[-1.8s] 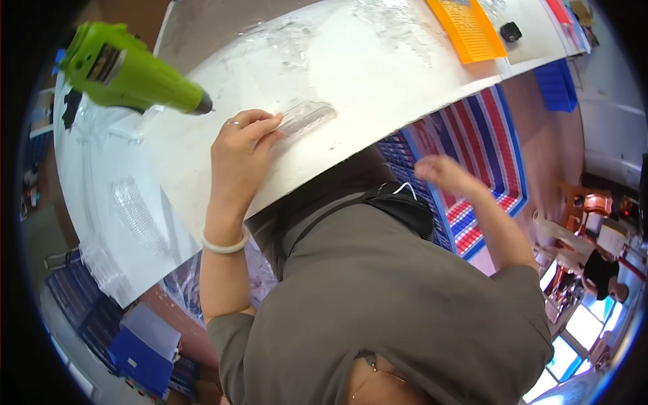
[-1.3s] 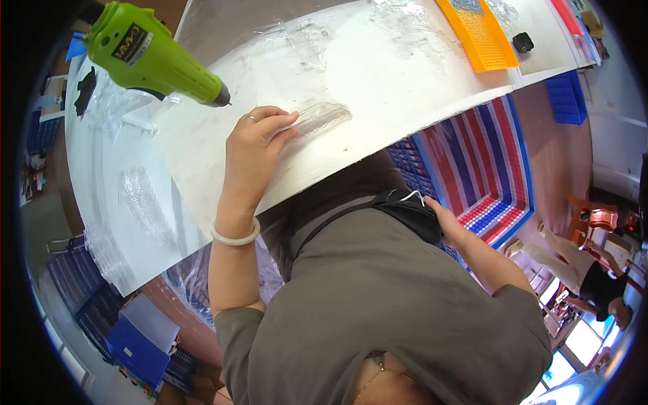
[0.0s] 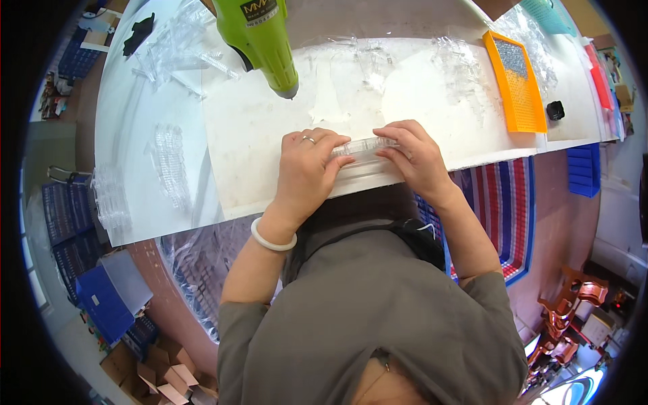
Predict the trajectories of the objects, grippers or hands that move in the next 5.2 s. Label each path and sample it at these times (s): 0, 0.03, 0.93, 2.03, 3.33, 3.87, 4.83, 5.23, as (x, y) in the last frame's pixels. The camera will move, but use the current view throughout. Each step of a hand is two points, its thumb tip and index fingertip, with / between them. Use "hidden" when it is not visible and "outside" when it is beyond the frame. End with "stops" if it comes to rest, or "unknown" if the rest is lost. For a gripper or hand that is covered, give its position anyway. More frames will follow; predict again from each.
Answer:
clear plastic comb assembly: (362, 148) (362, 150) (347, 152) (353, 149) (372, 166) (350, 167) (354, 169) (165, 182)
left hand: (348, 160)/(345, 140) (348, 160)/(346, 141) (331, 165)/(327, 149) (323, 156)/(310, 136) (364, 174)/(361, 162) (337, 174)/(333, 161) (344, 189)/(338, 174) (157, 166)/(158, 167)
right hand: (380, 152)/(380, 132) (380, 154)/(379, 133) (372, 156)/(370, 140) (380, 156)/(383, 144) (373, 171)/(367, 162) (361, 172)/(361, 158) (361, 175)/(353, 156) (381, 136)/(376, 114)

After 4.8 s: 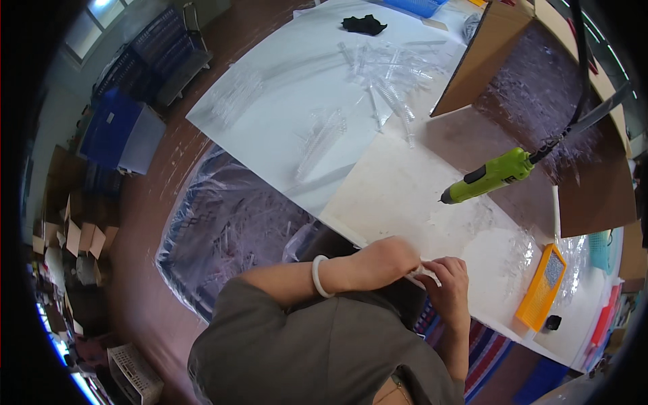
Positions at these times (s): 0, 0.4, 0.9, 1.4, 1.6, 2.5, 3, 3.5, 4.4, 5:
clear plastic comb assembly: (423, 270) (304, 149) (311, 141) (319, 137) (280, 119) (247, 98) hidden hidden hidden hidden
row of clear plastic combs: (322, 142) (322, 142) (322, 142) (328, 136) (288, 117) (253, 103) (247, 110) stops
clear plastic comb side piece: hidden hidden hidden hidden hidden hidden hidden (497, 215) (430, 253) hidden
left hand: (408, 276)/(414, 265) (314, 135)/(310, 135) (317, 138)/(309, 131) (312, 168)/(317, 132) (281, 147)/(285, 114) (260, 120)/(251, 95) (328, 383)/(373, 362) (411, 344)/(434, 339) (411, 239)/(420, 236) (409, 148)/(414, 142)
right hand: (421, 277)/(429, 262) (446, 263)/(455, 248) (443, 262)/(449, 250) (443, 262)/(448, 251) (443, 262)/(449, 251) (440, 262)/(446, 254) (470, 241)/(485, 235) (499, 231)/(503, 226) (445, 269)/(456, 260) (444, 264)/(450, 264)

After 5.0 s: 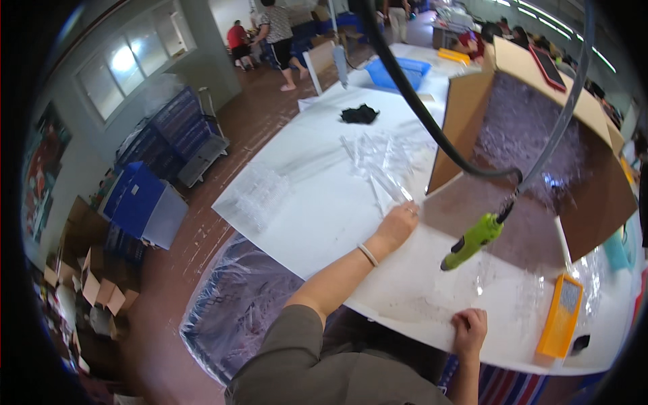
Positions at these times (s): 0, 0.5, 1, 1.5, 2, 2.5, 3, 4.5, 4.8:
clear toothed plastic strip: (399, 188) (385, 255) (425, 307) (434, 313) stops
clear plastic comb side piece: hidden hidden hidden hidden hidden hidden hidden (436, 340) (440, 311)
left hand: (410, 222)/(413, 216) (356, 248)/(356, 241) (398, 296)/(401, 284) (400, 299)/(406, 291) (405, 301)/(413, 294) (407, 302)/(410, 296) (402, 301)/(406, 294) (413, 335)/(432, 329) (421, 299)/(427, 295)
right hand: (457, 319)/(462, 318) (453, 315)/(463, 303) (447, 328)/(456, 317) (458, 325)/(461, 320) (460, 326)/(464, 320) (457, 324)/(460, 319) (462, 322)/(469, 315) (455, 342)/(463, 332) (459, 324)/(461, 320)

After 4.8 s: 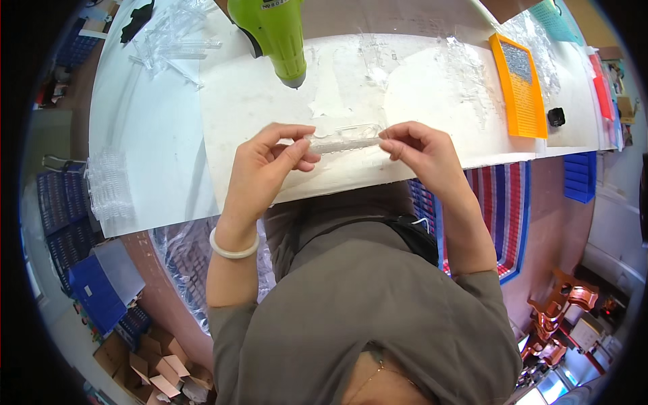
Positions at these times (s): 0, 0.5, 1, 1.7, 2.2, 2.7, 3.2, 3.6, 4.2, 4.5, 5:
clear toothed plastic strip: (343, 146) (343, 146) (343, 146) (354, 145) (357, 143) (345, 145) stops
clear plastic comb side piece: (344, 142) (344, 132) (343, 137) (355, 137) (357, 135) (346, 134) (341, 139) stops
left hand: (303, 144)/(311, 133) (303, 137)/(305, 128) (303, 138)/(304, 131) (337, 130)/(332, 127) (339, 130)/(336, 127) (312, 125)/(313, 119) (301, 136)/(300, 130) (304, 141)/(302, 136) stops
right hand: (385, 143)/(385, 136) (382, 123)/(384, 122) (380, 123)/(383, 124) (376, 122)/(382, 125) (379, 123)/(382, 124) stops

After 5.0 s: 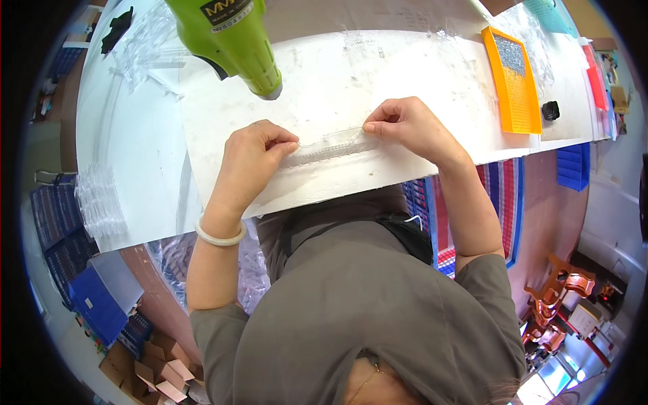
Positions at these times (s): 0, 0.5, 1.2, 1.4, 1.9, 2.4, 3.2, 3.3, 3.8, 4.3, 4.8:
clear plastic comb side piece: (330, 146) (346, 143) (347, 143) (347, 143) (345, 144) (344, 142) (334, 162) (335, 164) (336, 165) (323, 168) (325, 167)
clear toothed plastic strip: (330, 152) (346, 149) (347, 149) (347, 149) (345, 150) (344, 148) (334, 163) (335, 165) (336, 166) (323, 169) (325, 168)
clear plastic comb side piece: (330, 143) (346, 141) (347, 141) (347, 141) (345, 142) (344, 140) (334, 161) (335, 162) (337, 164) (323, 167) (325, 165)
left hand: (289, 146)/(289, 141) (329, 141)/(323, 136) (327, 142)/(322, 139) (327, 140)/(322, 136) (325, 144)/(318, 138) (324, 141)/(313, 132) (309, 174)/(306, 162) (310, 175)/(308, 162) (322, 174)/(324, 159) (312, 182)/(306, 161) (296, 170)/(288, 174)
right hand: (368, 128)/(370, 127) (368, 129)/(369, 128) (368, 131)/(369, 130) (367, 129)/(369, 127) (366, 132)/(367, 130) (364, 133)/(369, 127) (367, 162)/(362, 145) (366, 162)/(363, 146) (355, 168)/(351, 153) (349, 173)/(345, 157) (352, 173)/(354, 159)

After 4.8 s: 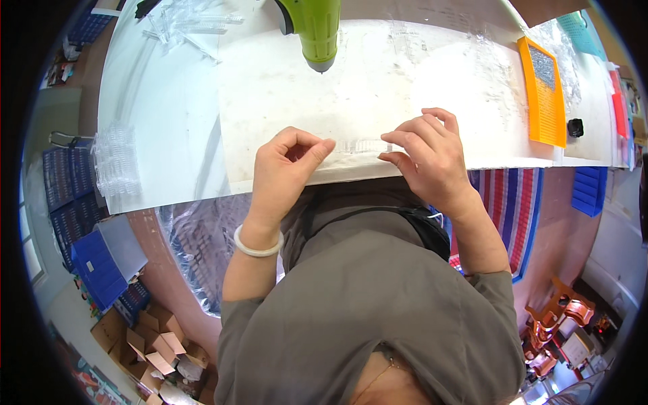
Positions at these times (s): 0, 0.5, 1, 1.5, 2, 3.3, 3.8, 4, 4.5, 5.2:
clear plastic comb side piece: (360, 146) (358, 157) (366, 153) (355, 150) (263, 111) hidden hidden (163, 145) stops
clear toothed plastic strip: (360, 147) (358, 158) (366, 154) (355, 150) (263, 111) hidden hidden (163, 145) stops
clear plastic comb side piece: (360, 145) (358, 156) (366, 152) (355, 150) (263, 111) hidden hidden (163, 145) stops
clear plastic comb side piece: hidden hidden hidden hidden hidden (439, 68) (360, 120) (365, 122) stops
clear toothed plastic strip: (202, 49) (202, 49) (202, 49) (202, 49) (202, 49) (202, 49) (202, 49) (202, 49) (189, 64) (359, 135)
left hand: (330, 146)/(321, 150) (351, 172)/(345, 144) (332, 165)/(331, 149) (332, 158)/(332, 148) (256, 132)/(258, 126) (275, 141)/(269, 125) (325, 138)/(323, 116) (292, 99)/(281, 77) (203, 95)/(193, 85) (304, 159)/(317, 144)
right hand: (386, 156)/(391, 142) (374, 163)/(377, 151) (400, 157)/(403, 140) (393, 155)/(397, 122) (387, 127)/(384, 102) (445, 78)/(441, 68) (403, 112)/(403, 105) (416, 112)/(417, 98) (422, 111)/(422, 98) (397, 140)/(404, 126)

